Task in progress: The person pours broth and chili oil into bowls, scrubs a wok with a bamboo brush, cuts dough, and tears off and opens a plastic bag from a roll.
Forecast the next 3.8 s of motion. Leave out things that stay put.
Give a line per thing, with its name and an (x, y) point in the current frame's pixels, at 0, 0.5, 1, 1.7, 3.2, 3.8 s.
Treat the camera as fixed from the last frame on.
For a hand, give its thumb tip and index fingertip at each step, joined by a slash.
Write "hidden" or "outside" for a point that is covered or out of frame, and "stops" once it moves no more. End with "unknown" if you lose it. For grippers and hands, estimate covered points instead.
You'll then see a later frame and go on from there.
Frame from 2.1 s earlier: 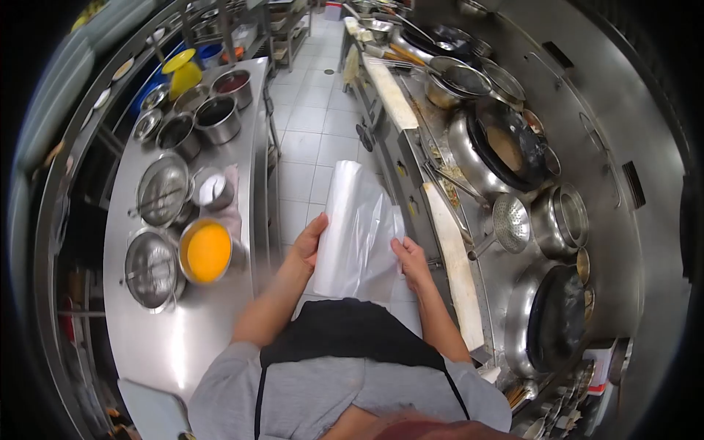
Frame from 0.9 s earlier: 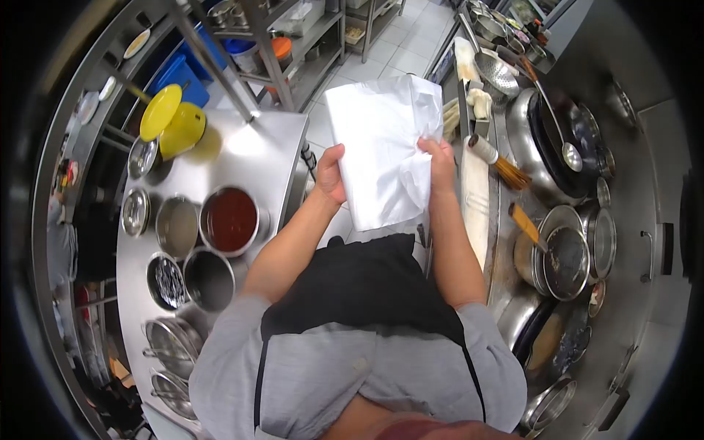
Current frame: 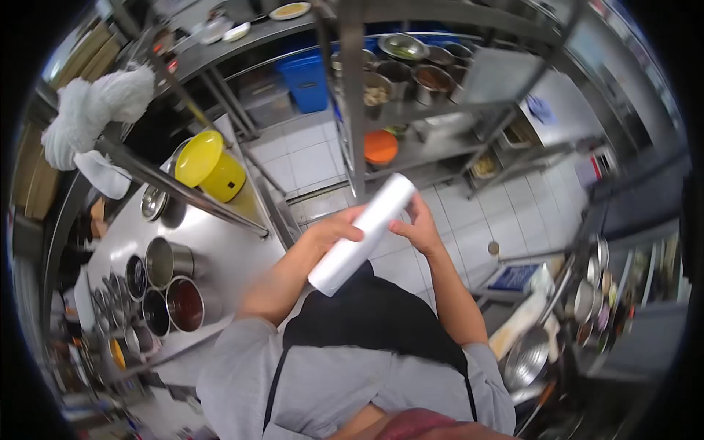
roll of white plastic bags: (362, 234) (339, 204) (370, 237) (366, 271) (356, 292) (332, 305)
left hand: (361, 237)/(387, 213) (329, 198)/(351, 187) (356, 241)/(365, 221) (352, 277)/(366, 254) (355, 309)/(329, 278) (347, 317)/(320, 290)
right hand: (388, 227)/(397, 181) (377, 170)/(372, 172) (453, 211)/(456, 213) (438, 235)/(442, 239) (323, 214)/(328, 211) (322, 165)/(336, 164)

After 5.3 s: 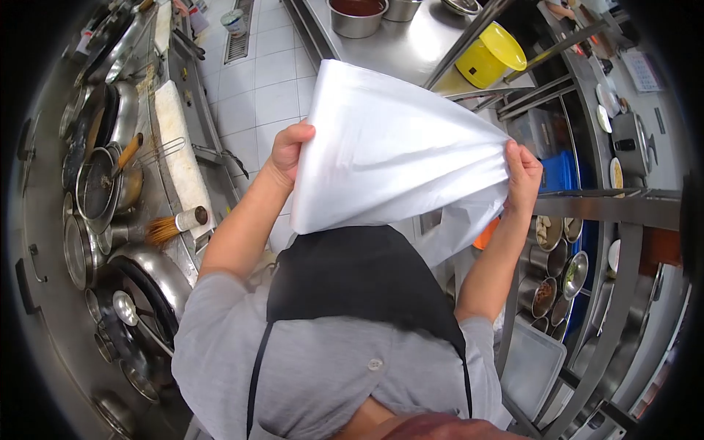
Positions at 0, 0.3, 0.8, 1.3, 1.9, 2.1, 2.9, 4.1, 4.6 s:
roll of white plastic bags: (323, 146) (309, 137) (319, 143) (297, 119) (137, 44) (136, 57) (340, 159) (323, 155) (313, 145)
left hand: (307, 132)/(346, 117) (316, 122)/(331, 93) (323, 113)/(335, 103) (289, 63)/(309, 74) outside/(144, 3) (137, 6)/(145, 10) (328, 143)/(372, 121) (333, 128)/(349, 118) (322, 121)/(335, 106)
right hand: (510, 141)/(505, 159) (510, 142)/(504, 159) (496, 133)/(488, 142) (430, 130)/(433, 154) (467, 146)/(469, 137) (464, 156)/(471, 142) (449, 126)/(452, 141) (470, 139)/(477, 144) (477, 138)/(486, 146)

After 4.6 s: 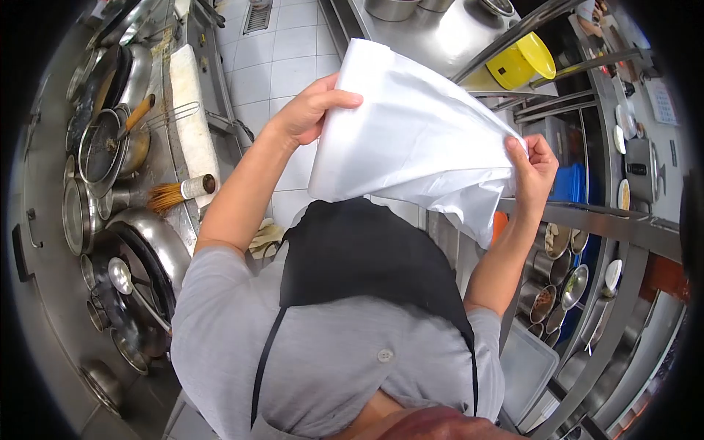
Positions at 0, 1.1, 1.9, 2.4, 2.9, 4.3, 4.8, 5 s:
roll of white plastic bags: (345, 121) (376, 54) hidden hidden hidden hidden hidden hidden
translucent plastic bag: hidden (406, 194) (299, 123) (302, 84) hidden (368, 131) (373, 131) (390, 142)
left hand: (360, 97)/(372, 84) (333, 10)/(394, 26) (273, 105)/(288, 96) (265, 81)/(274, 72) unknown
right hand: (510, 139)/(516, 149) (372, 151)/(370, 126) unknown

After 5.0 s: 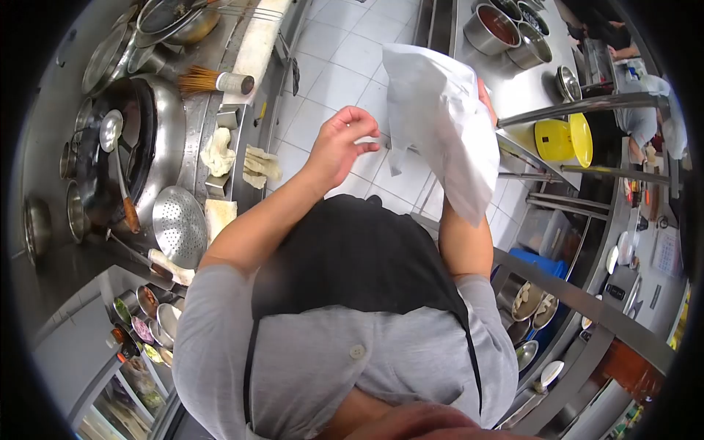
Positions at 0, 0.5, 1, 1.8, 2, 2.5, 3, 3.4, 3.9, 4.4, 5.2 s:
translucent plastic bag: (442, 121) (429, 88) (388, 101) (372, 167) (365, 155) (381, 139) (390, 127) (387, 107) (423, 133) (410, 128) (447, 174)
left hand: (375, 132)/(374, 120) (401, 127)/(394, 109) (366, 55)/(355, 68) (387, 99)/(353, 104) (369, 81)/(355, 88) (379, 78)/(371, 61) (355, 78)/(358, 79) (222, 43)/(230, 39) (360, 116)/(358, 94) (320, 121)/(326, 93) (444, 137)/(467, 114)
right hand: (479, 81)/(450, 69) (475, 72)/(464, 56) (469, 90)/(461, 85) (389, 99)/(389, 90) (412, 90)/(404, 93) (416, 97)/(416, 87) (445, 95)/(446, 92) (539, 122)/(534, 116) (543, 113)/(526, 97) (503, 133)/(507, 112) (510, 191)/(478, 152)

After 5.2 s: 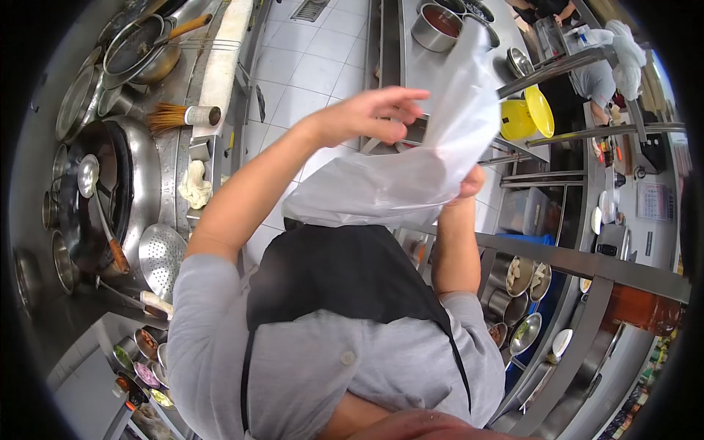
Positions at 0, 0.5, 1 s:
translucent plastic bag: (412, 165) (420, 163) (405, 137)
left hand: (402, 129)/(421, 106) (412, 151)/(419, 146) (366, 106)/(357, 112)
right hand: (475, 168)/(438, 138) (478, 162)/(441, 133) (469, 154)/(454, 132)

